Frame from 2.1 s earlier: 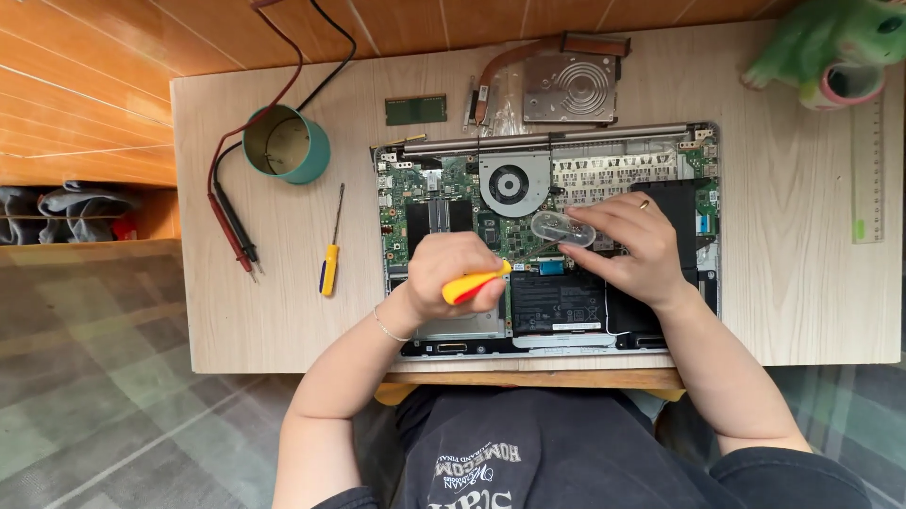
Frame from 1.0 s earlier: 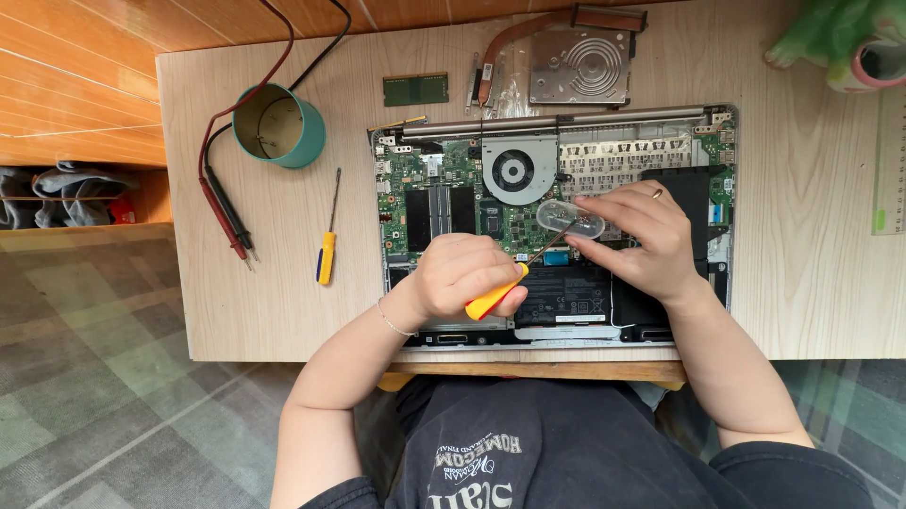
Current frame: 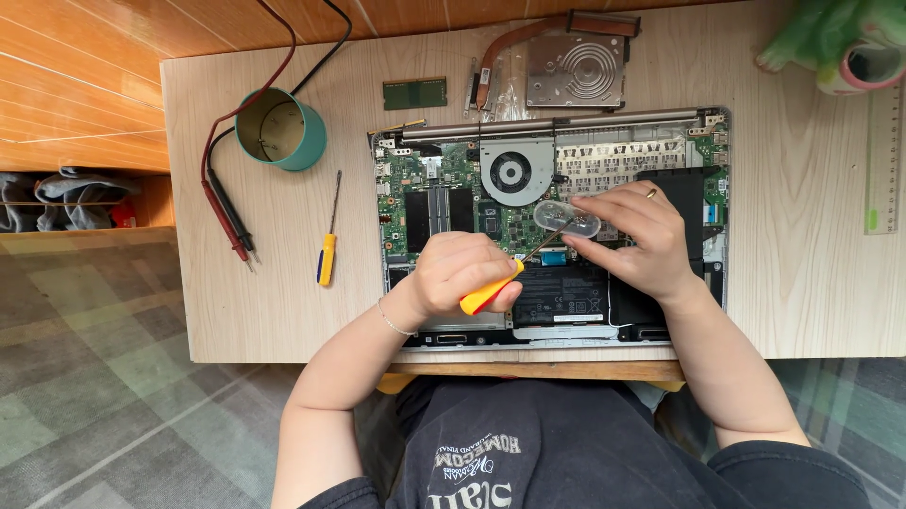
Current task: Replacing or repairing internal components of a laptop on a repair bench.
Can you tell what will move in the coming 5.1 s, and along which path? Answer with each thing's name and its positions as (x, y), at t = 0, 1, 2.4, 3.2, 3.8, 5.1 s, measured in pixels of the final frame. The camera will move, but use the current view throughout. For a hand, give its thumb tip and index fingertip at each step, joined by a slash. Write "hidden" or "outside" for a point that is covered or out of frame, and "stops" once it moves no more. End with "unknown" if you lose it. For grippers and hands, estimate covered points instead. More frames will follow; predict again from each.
yellow and red screwdriver: (510, 273) (380, 296) (356, 298) (356, 300) (320, 286) (400, 281)
small clear oval plastic screw container: (566, 219) (528, 227) stops
left hand: (522, 280)/(512, 265) (363, 295)/(368, 291) (338, 295)/(347, 297) (340, 295)/(348, 298) (315, 298)/(311, 285) (406, 321)/(401, 302)
right hand: (569, 238)/(578, 201) (531, 275)/(523, 256) (433, 368)/(418, 300) (423, 325)/(424, 269) (434, 318)/(425, 266) (443, 321)/(427, 279)

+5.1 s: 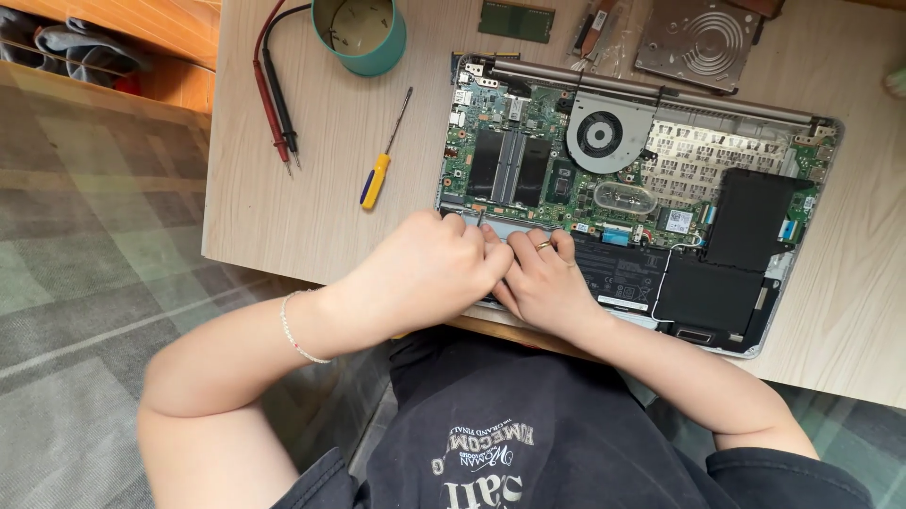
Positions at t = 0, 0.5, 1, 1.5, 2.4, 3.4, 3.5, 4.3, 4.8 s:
yellow and red screwdriver: (480, 222) hidden hidden hidden hidden hidden hidden (459, 150) (459, 209)
left hand: (475, 265)/(477, 244) (497, 246)/(495, 229) (496, 245)/(508, 212) (489, 249)/(520, 196) (474, 264)/(468, 250) (474, 243)/(469, 229) (470, 223)/(472, 209) (465, 168)/(449, 153) (466, 217)/(451, 214)
right hand: (492, 275)/(490, 229) (494, 277)/(503, 247) (492, 276)/(500, 254) (494, 277)/(504, 246) (496, 272)/(502, 249) (490, 271)/(502, 252) (489, 270)/(494, 239) (495, 307)/(500, 268) (489, 306)/(503, 268)

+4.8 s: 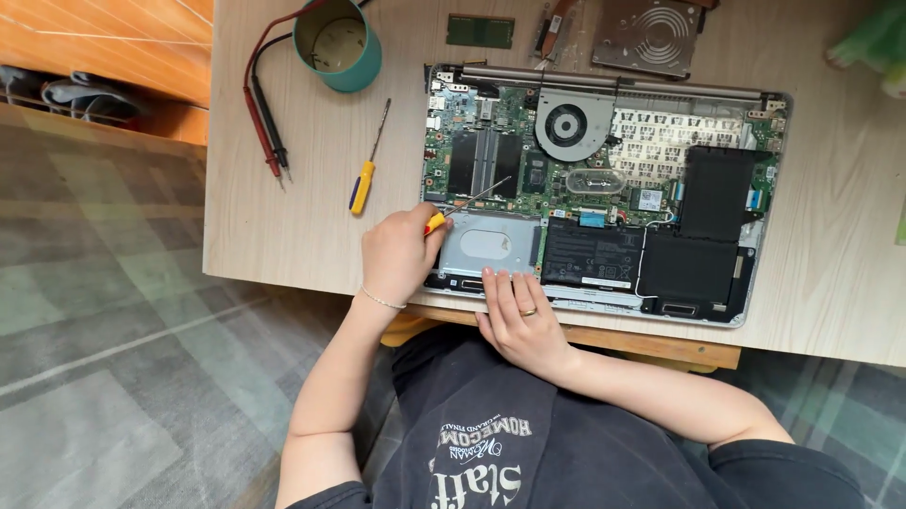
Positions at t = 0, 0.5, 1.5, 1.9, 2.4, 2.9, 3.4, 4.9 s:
yellow and red screwdriver: (443, 216) (460, 171) (556, 171) (565, 184) (559, 177) (560, 175) (524, 148) (526, 150)
small clear oval plastic screw container: (595, 181) (595, 181) (632, 153) (632, 151) (631, 154) (629, 156) (624, 155) (602, 178)
left hand: (451, 224)/(436, 222) (471, 196)/(445, 161) (556, 183)/(550, 161) (565, 201)/(559, 173) (560, 194)/(550, 170) (563, 192)/(552, 168) (505, 140)/(500, 135) (509, 134)/(505, 136)
right hand: (481, 309)/(490, 269) (553, 263)/(561, 216) (625, 174)/(644, 142) (623, 176)/(644, 139) (621, 178)/(646, 141) (620, 179)/(643, 141) (618, 176)/(638, 139) (618, 182)/(620, 156)

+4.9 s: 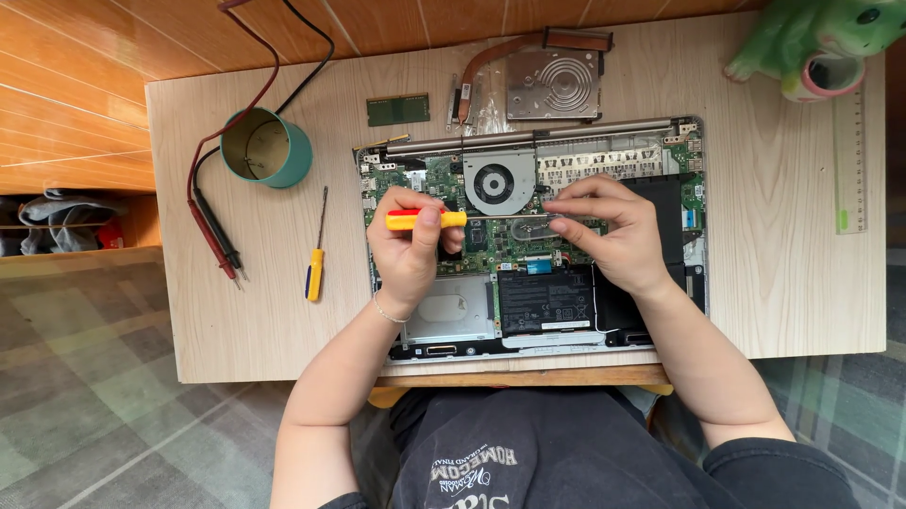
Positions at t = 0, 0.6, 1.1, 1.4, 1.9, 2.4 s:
yellow and red screwdriver: (453, 219) (453, 223) (454, 226) (451, 223) (448, 222) (471, 254)
left hand: (431, 210)/(432, 209) (431, 219)/(431, 212) (435, 224)/(434, 217) (431, 219)/(431, 214) (429, 216)/(427, 212) (484, 249)/(468, 244)

